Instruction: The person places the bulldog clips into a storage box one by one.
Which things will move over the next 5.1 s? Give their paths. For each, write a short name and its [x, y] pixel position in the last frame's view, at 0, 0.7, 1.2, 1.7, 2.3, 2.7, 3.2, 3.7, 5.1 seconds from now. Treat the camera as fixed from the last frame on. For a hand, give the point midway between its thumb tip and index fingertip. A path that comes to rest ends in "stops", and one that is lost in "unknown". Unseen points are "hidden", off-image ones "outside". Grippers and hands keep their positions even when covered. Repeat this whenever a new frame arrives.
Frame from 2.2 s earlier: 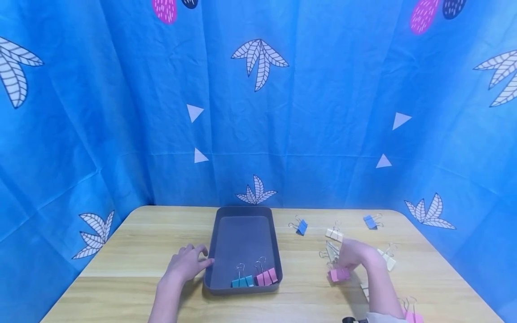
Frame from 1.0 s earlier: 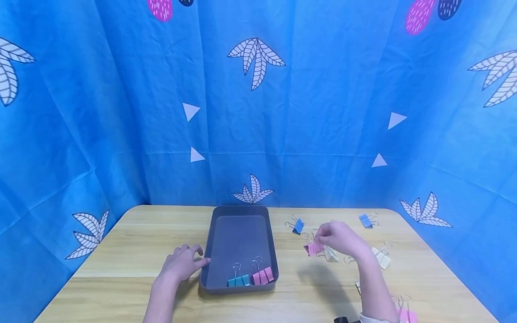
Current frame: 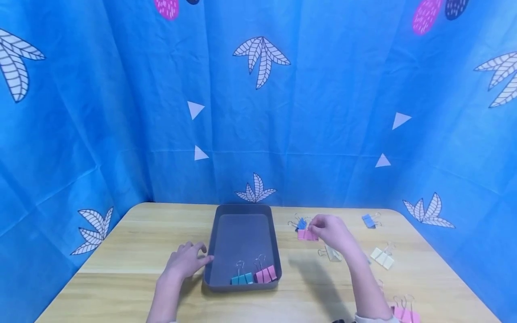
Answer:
pink bulldog clip: [307, 235] [289, 233] [272, 240] [262, 249] [260, 259] [262, 262] stops
right hand: [307, 230] [287, 229] [270, 236] [260, 244] [257, 254] [259, 256] [263, 258] [262, 248] [292, 210]

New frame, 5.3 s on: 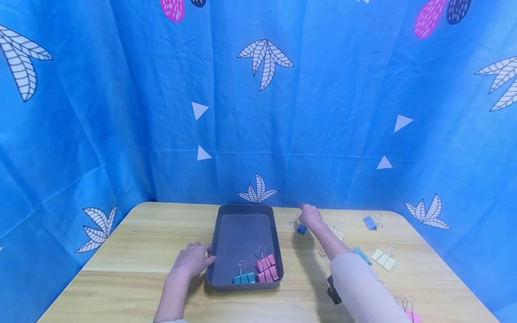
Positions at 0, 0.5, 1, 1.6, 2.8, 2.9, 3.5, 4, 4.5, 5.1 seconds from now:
blue bulldog clip: [302, 229] [302, 230] [297, 231] [298, 230] [293, 229] [292, 229] [283, 230] [276, 232] [268, 235] [256, 242]
right hand: [298, 213] [302, 227] [299, 228] [303, 226] [293, 225] [292, 224] [282, 224] [275, 227] [267, 230] [254, 234]

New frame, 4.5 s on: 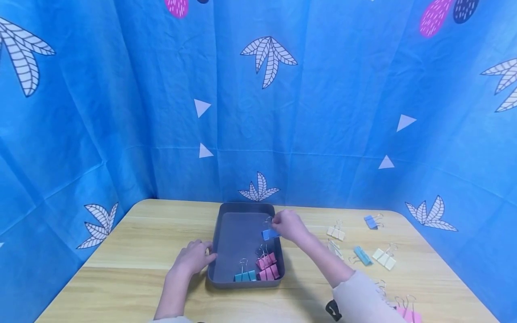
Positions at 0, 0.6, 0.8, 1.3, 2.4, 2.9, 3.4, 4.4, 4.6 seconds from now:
blue bulldog clip: [271, 233] [258, 240] [254, 242] [245, 252] [245, 265] stops
right hand: [269, 228] [256, 232] [252, 235] [243, 244] [242, 256] [240, 257] [242, 257] [274, 229] [281, 224]

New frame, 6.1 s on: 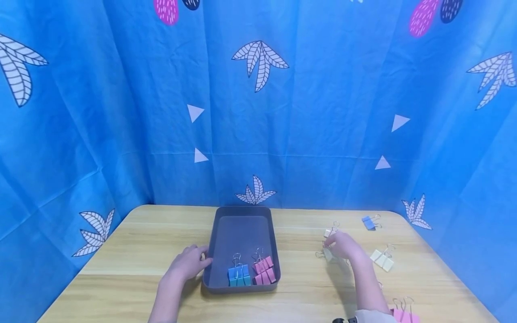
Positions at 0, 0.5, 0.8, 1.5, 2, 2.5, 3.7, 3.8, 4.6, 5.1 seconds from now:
pale yellow bulldog clip: [329, 254] [326, 258] [327, 258] [329, 257] [324, 250] [323, 245] [298, 238] [293, 238] [269, 239] [262, 242]
right hand: [327, 250] [326, 254] [326, 254] [328, 252] [324, 245] [323, 241] [298, 234] [293, 234] [271, 234] [262, 238]

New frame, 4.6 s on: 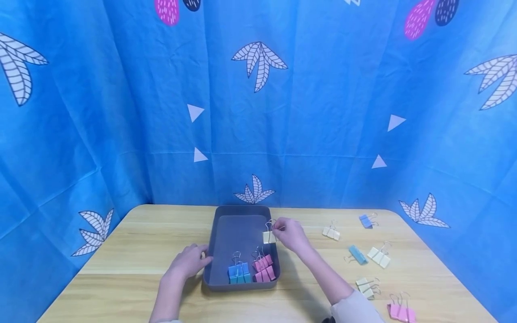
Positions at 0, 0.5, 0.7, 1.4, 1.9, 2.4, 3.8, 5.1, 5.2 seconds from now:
pale yellow bulldog clip: [269, 237] [262, 241] [261, 248] stops
right hand: [270, 232] [262, 236] [260, 241] [263, 244] [265, 245] [264, 239] [317, 225] [332, 232] [332, 233]

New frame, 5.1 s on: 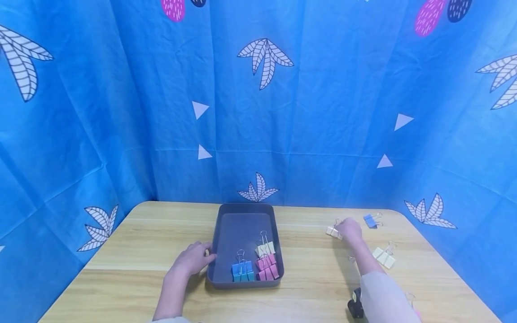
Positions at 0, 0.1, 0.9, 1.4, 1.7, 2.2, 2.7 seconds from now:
pale yellow bulldog clip: [334, 232] [334, 232] [330, 232] [324, 229] [319, 230] [314, 229] [307, 228]
right hand: [336, 232] [336, 232] [332, 231] [326, 227] [321, 226] [316, 226] [308, 224]

